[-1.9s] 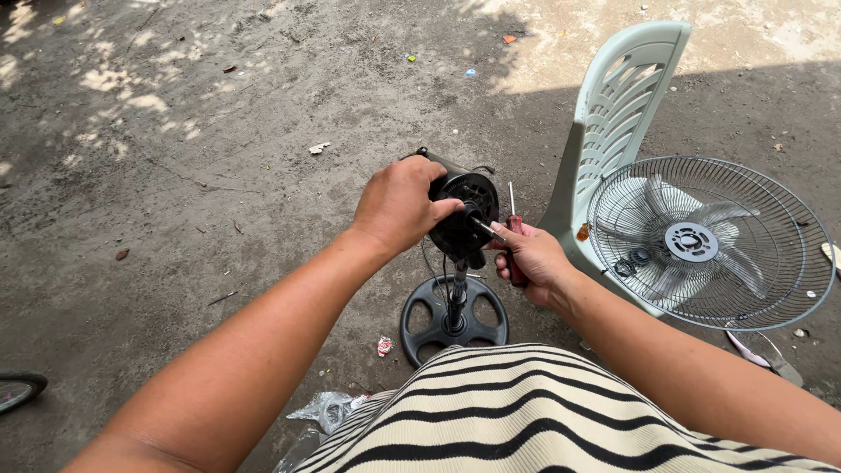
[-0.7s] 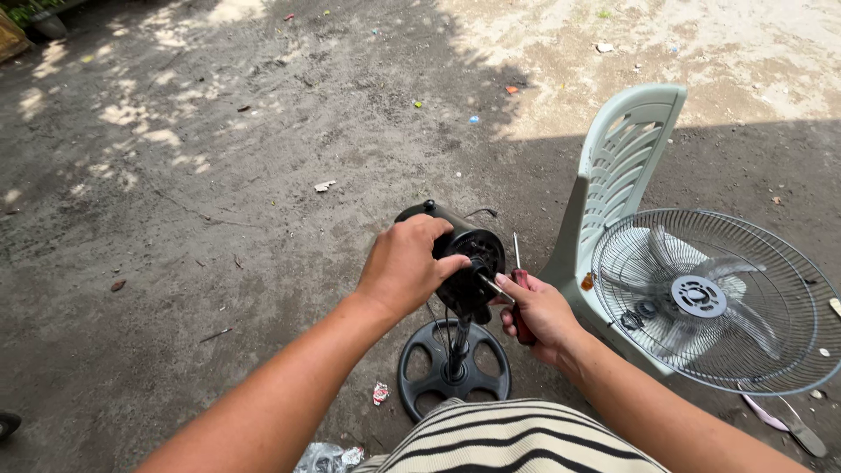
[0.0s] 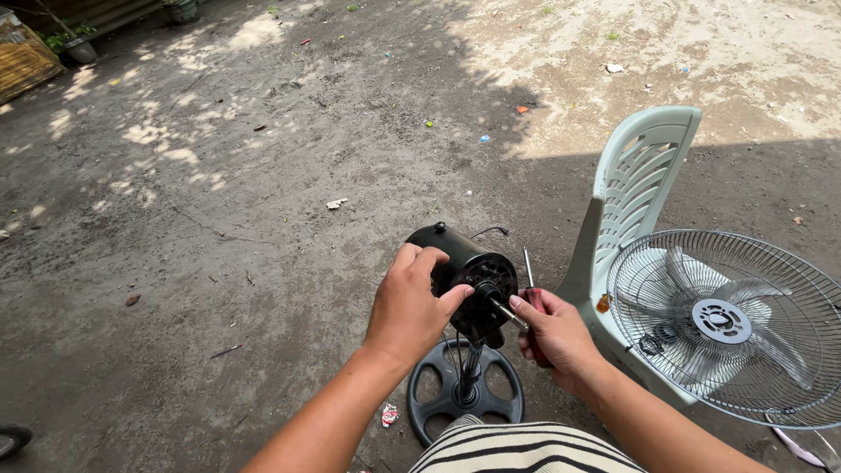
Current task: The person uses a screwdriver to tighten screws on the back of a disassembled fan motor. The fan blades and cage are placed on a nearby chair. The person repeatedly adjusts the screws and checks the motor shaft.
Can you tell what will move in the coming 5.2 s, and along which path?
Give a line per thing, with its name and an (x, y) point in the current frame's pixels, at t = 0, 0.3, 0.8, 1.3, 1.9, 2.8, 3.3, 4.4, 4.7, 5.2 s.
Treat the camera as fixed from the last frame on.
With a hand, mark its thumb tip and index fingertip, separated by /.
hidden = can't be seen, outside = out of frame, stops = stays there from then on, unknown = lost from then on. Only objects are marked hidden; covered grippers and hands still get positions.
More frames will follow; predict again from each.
red-handled screwdriver: (534, 298) (522, 276) (525, 270) (525, 268) (525, 268) (517, 259) (516, 256) (519, 252) (514, 246) (512, 243)
left hand: (467, 290)/(443, 262) (464, 311)/(428, 298) (452, 301)/(425, 295) (452, 299)/(426, 291) (453, 301)/(427, 291) (434, 281)/(417, 251) (446, 288)/(419, 274) (442, 287)/(424, 287) (439, 287)/(420, 289) (433, 285)/(416, 284)
right hand: (516, 296)/(513, 305) (502, 283)/(503, 284) (504, 281)/(505, 284) (502, 280)/(508, 286) (502, 283)/(508, 284) (488, 272)/(496, 272) (494, 274)/(496, 272) (496, 265)/(499, 264) stops

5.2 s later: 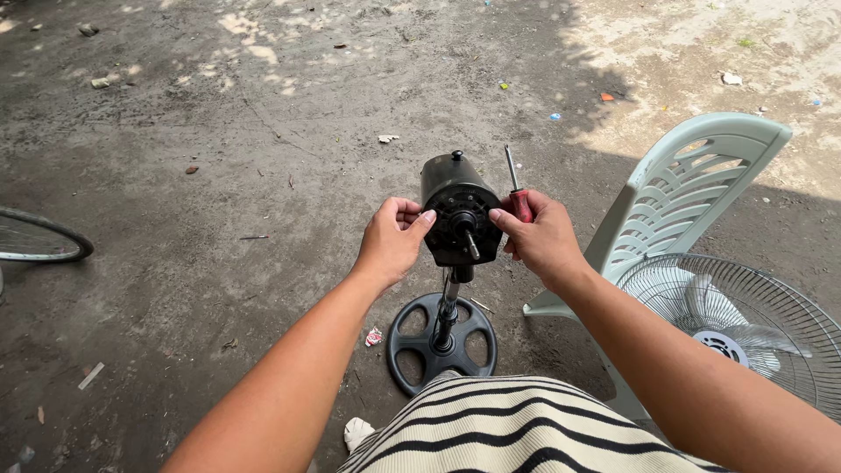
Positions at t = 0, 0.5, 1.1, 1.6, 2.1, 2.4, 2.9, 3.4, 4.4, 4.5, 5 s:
red-handled screwdriver: (519, 198) (515, 199) (496, 178) (502, 176) (508, 185) (513, 211) stops
left hand: (432, 215)/(419, 213) (439, 219)/(411, 212) (438, 237)/(431, 215) (439, 245)/(417, 213) (436, 266)/(481, 173) (446, 266)/(475, 175) (453, 270)/(478, 182) (454, 266)/(453, 169) (449, 265)/(447, 171) (451, 268)/(450, 172) (457, 237)/(474, 209)
right hand: (492, 214)/(498, 215) (493, 209)/(498, 213) (480, 200)/(489, 191) (484, 199)/(491, 191) (488, 190)/(498, 197) (488, 215)/(497, 224) stops

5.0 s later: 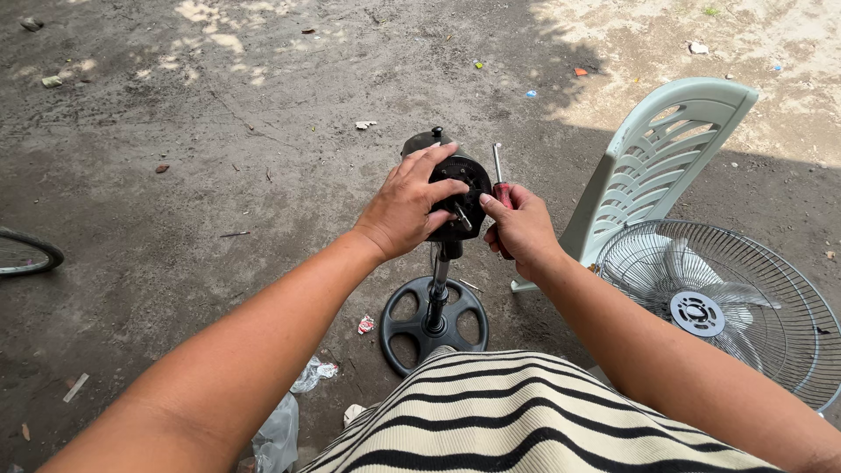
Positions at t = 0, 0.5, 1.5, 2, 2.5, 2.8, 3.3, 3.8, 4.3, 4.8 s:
red-handled screwdriver: (501, 192) (476, 199) (474, 197) (472, 193) (481, 200) (471, 200) (475, 200) stops
left hand: (447, 221)/(462, 192) (447, 218)/(459, 188) (447, 217)/(458, 187) (447, 214)/(460, 186) (449, 217)/(461, 187) (448, 215)/(462, 190) (447, 216)/(458, 188) (444, 215)/(461, 188) (448, 214)/(462, 185) (452, 216)/(456, 171)
right hand: (483, 197)/(486, 202) (456, 211)/(466, 230) (459, 212)/(470, 234) (460, 212)/(469, 229) (459, 215)/(471, 235) stops

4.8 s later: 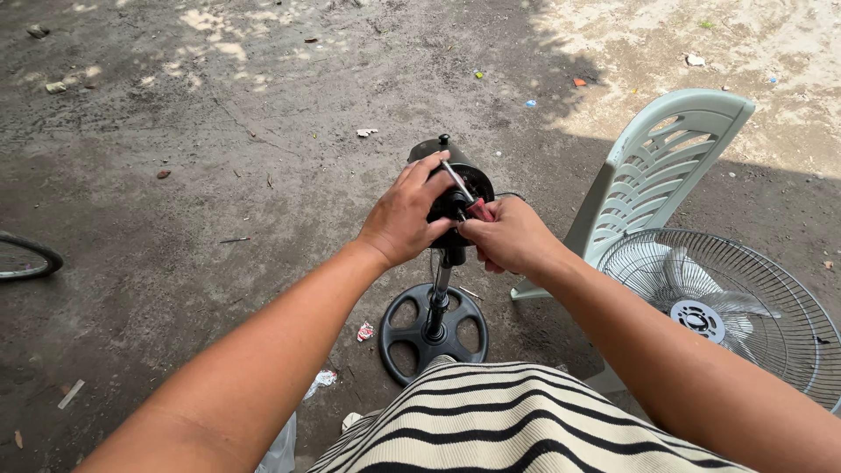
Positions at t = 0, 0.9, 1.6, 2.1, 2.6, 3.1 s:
red-handled screwdriver: (477, 208) (491, 174) (495, 168) (499, 205) (479, 208) (481, 208)
left hand: (451, 222)/(455, 178) (431, 198)/(419, 170) (427, 199)/(412, 181) (441, 246)/(459, 161) (446, 262)/(475, 165) (460, 257)/(475, 164)
right hand: (462, 222)/(476, 244) (473, 188)/(478, 171) (473, 186)/(481, 176) (472, 212)/(479, 226) (465, 224)/(476, 244) (467, 225)/(479, 249)

